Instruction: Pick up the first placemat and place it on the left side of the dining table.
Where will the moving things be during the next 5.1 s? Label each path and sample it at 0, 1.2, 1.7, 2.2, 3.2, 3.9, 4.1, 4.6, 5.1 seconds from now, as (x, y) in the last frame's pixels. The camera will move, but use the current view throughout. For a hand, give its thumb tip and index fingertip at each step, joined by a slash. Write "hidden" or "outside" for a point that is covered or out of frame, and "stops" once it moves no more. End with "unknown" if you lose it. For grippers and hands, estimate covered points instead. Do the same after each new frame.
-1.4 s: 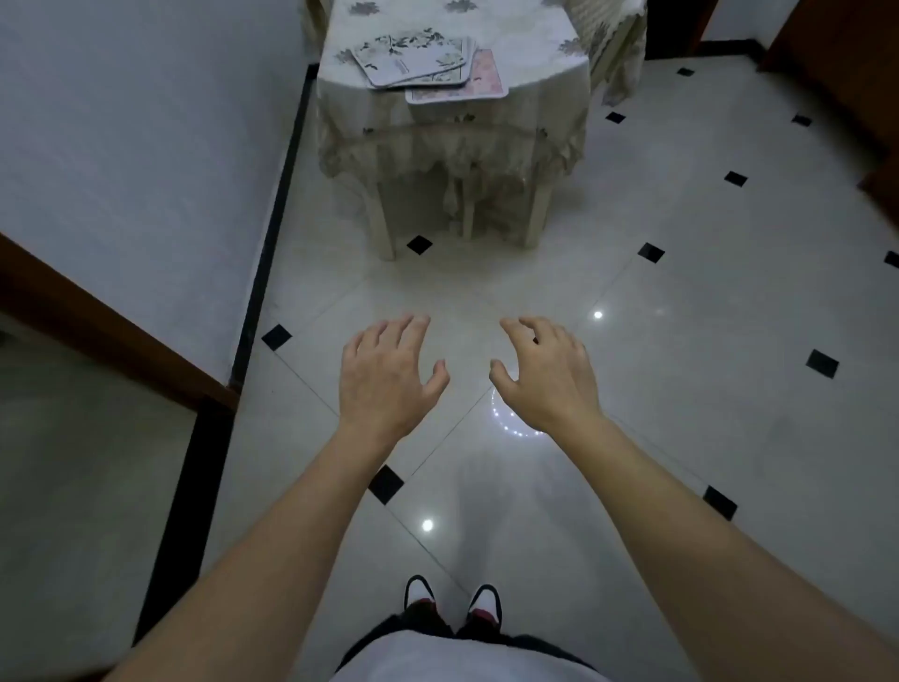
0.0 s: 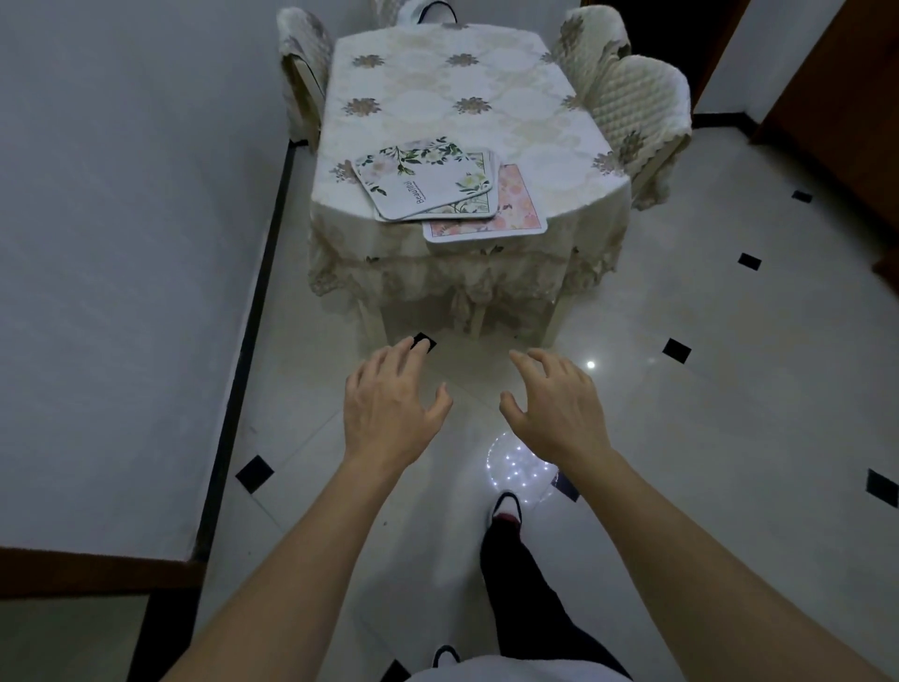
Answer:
white placemat with pink roses and green leaves: (421, 177) (421, 177) (421, 177) (420, 177) (418, 177) (445, 132) (465, 127) (556, 160) (662, 189)
left hand: (440, 387)/(419, 346) (423, 167)/(403, 158) (388, 146)/(372, 144) (378, 171)/(357, 175) (368, 162)/(366, 170) (391, 98)/(390, 113) (413, 91)/(411, 104) (518, 104)/(508, 121) (639, 119)/(626, 133)
right hand: (507, 395)/(520, 359) (468, 173)/(472, 157) (444, 146)/(450, 134) (456, 146)/(465, 139) (452, 146)/(455, 153) (494, 101)/(493, 113) (518, 99)/(516, 112) (615, 147)/(611, 157) (732, 195)/(722, 208)

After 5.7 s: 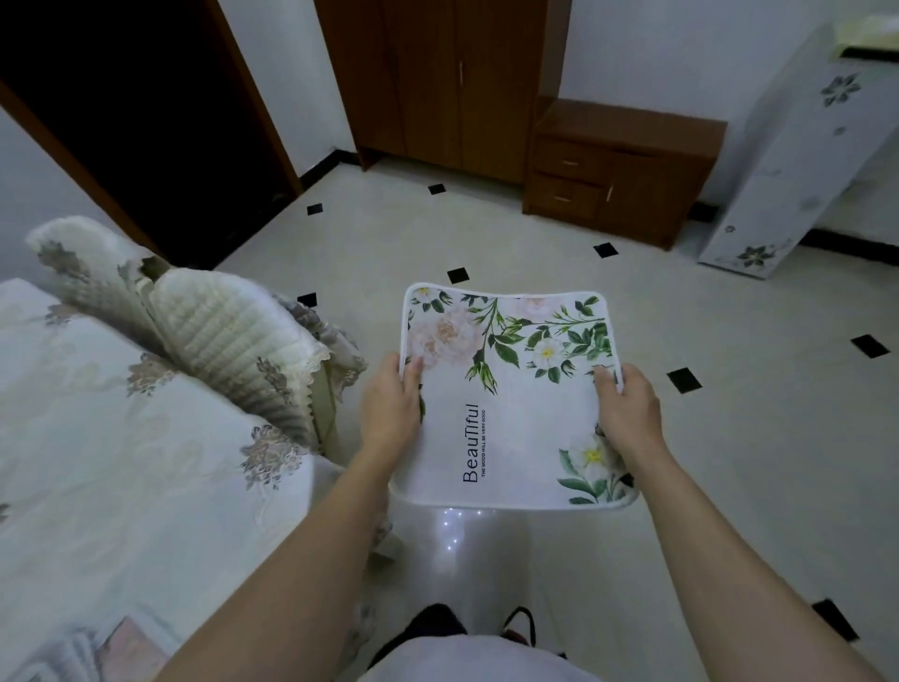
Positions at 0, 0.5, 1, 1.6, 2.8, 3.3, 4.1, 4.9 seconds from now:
white placemat with pink roses and green leaves: (508, 395) (470, 289) (387, 211) (263, 187) (114, 157) (51, 160) outside outside
left hand: (415, 357)/(412, 371) (393, 269)/(392, 285) (317, 203)/(318, 220) (197, 191)/(204, 207) (51, 161)/(62, 172) outside/(6, 181) outside outside
right hand: (602, 369)/(598, 385) (538, 259)/(537, 273) (436, 175)/(438, 188) (287, 150)/(294, 161) (128, 128)/(138, 138) (61, 131)/(66, 138) outside outside

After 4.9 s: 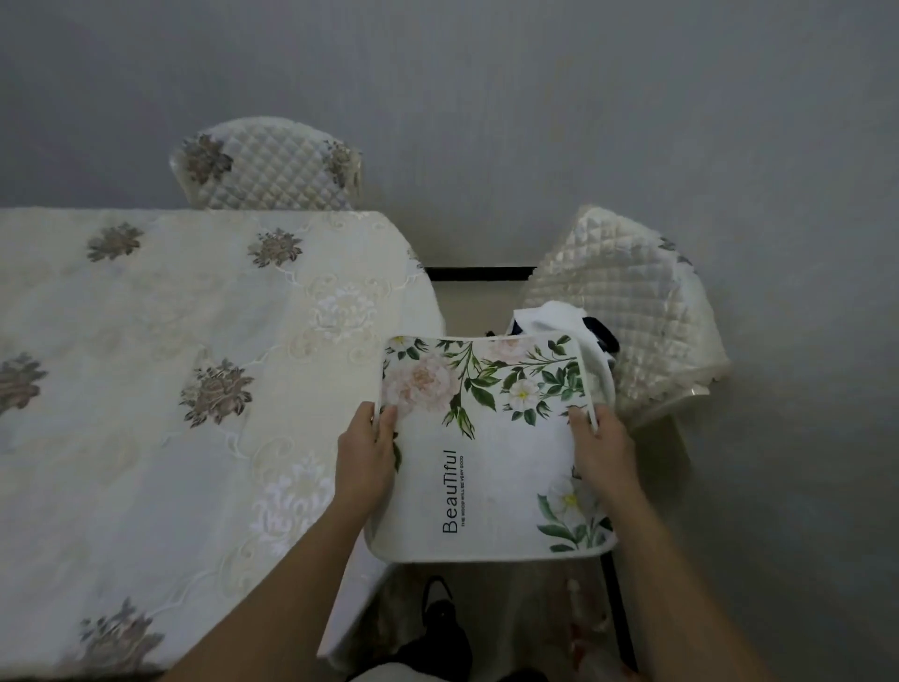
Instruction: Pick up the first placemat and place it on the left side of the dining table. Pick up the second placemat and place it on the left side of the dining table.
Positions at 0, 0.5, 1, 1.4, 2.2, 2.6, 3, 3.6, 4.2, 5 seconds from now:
white placemat with pink roses and green leaves: (486, 442) (393, 365) (359, 333) (349, 346) (358, 368) stops
left hand: (390, 407)/(384, 436) (306, 370)/(313, 396) (300, 380)/(303, 381) (327, 399)/(316, 399) (343, 424)/(334, 427) (347, 425)/(343, 432) (359, 383)/(318, 385) (352, 397)/(307, 406) (285, 396)/(229, 393) outside
right hand: (578, 411)/(572, 419) (459, 311)/(458, 320) (385, 275)/(392, 285) (357, 280)/(362, 287) (358, 303)/(359, 304) (362, 304)/(362, 305) (358, 367)/(332, 354) (359, 336)/(336, 314) (316, 331)/(290, 315) (202, 636)/(140, 646)

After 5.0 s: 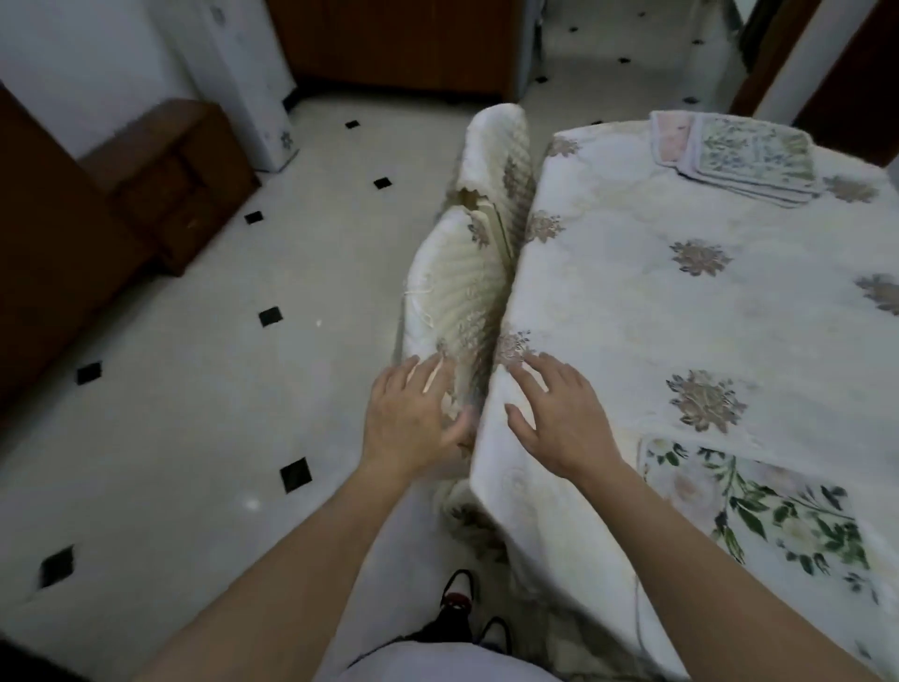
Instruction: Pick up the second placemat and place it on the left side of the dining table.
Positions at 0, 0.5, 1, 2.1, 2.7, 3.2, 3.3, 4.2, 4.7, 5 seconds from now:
left hand: (462, 407)/(445, 365) (327, 428)/(294, 389) (228, 331)/(206, 305) (299, 149)/(294, 136) (373, 88)/(373, 79) (420, 42)/(424, 37) (429, 37)/(434, 32) (560, 6)/(567, 1) (629, 4)/(639, 4) outside
right hand: (515, 406)/(517, 371) (381, 395)/(376, 358) (281, 311)/(282, 284) (330, 153)/(338, 143) (396, 95)/(406, 89) (436, 48)/(449, 49) (446, 43)/(459, 44) (573, 25)/(586, 20) (638, 23)/(653, 22) (687, 16)/(704, 16)

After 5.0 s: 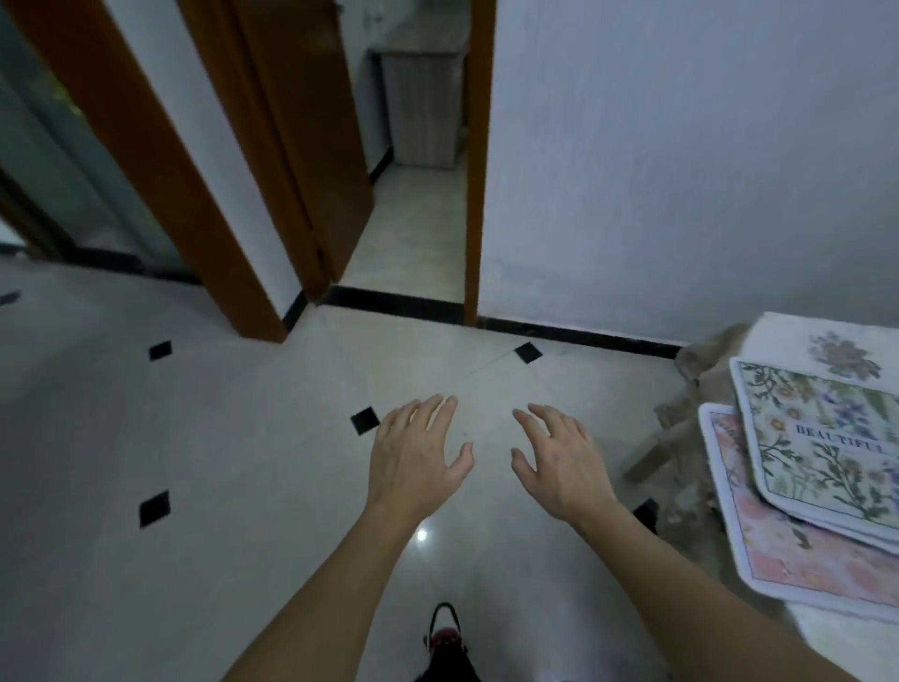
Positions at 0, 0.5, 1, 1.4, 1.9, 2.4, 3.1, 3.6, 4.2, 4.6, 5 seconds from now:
placemat with daisies and blue flowers: (836, 443) (836, 443) (836, 443) (836, 443) (836, 443) (844, 440) (862, 439) outside outside (811, 262) (787, 227)
left hand: (464, 447)/(446, 407) (612, 371)/(613, 338) (781, 366)/(781, 344) (865, 379)/(849, 368) (871, 385)/(869, 368) (844, 383)/(845, 373) (868, 374)/(866, 380) outside (894, 262)/(873, 275) (776, 202)/(765, 215) (747, 177)/(741, 190)
right hand: (516, 454)/(522, 418) (676, 418)/(696, 394) (820, 423)/(838, 422) outside (888, 521)/outside (874, 509)/(888, 537) outside outside outside outside/(892, 303) (879, 241)/(864, 252)

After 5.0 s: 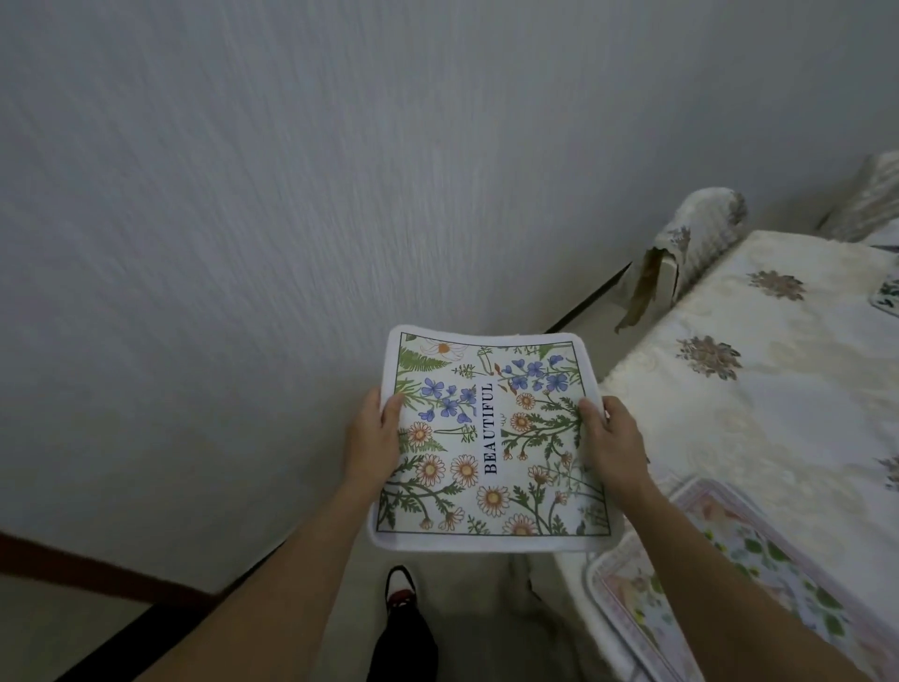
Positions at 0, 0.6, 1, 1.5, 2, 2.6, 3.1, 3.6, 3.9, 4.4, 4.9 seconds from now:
placemat with daisies and blue flowers: (492, 433) (453, 294) (495, 261) (585, 209) (639, 183) (718, 162) (814, 207) (819, 256) (794, 277) (782, 292) (781, 290)
left hand: (398, 395)/(404, 407) (396, 259)/(397, 271) (446, 222)/(446, 235) (547, 174)/(544, 186) (605, 151)/(599, 163) (697, 131)/(692, 141) (822, 166)/(810, 176) (848, 225)/(830, 228) (829, 253)/(825, 259) (811, 265)/(811, 268) (808, 263)/(809, 265)
right hand: (585, 401)/(578, 413) (524, 279)/(522, 288) (561, 251)/(561, 262) (647, 205)/(644, 212) (698, 179)/(695, 187) (770, 164)/(764, 177) (859, 221)/(852, 235) (840, 274)/(827, 286) (803, 293)/(787, 301) (778, 313)/(772, 321) (772, 311)/(769, 317)

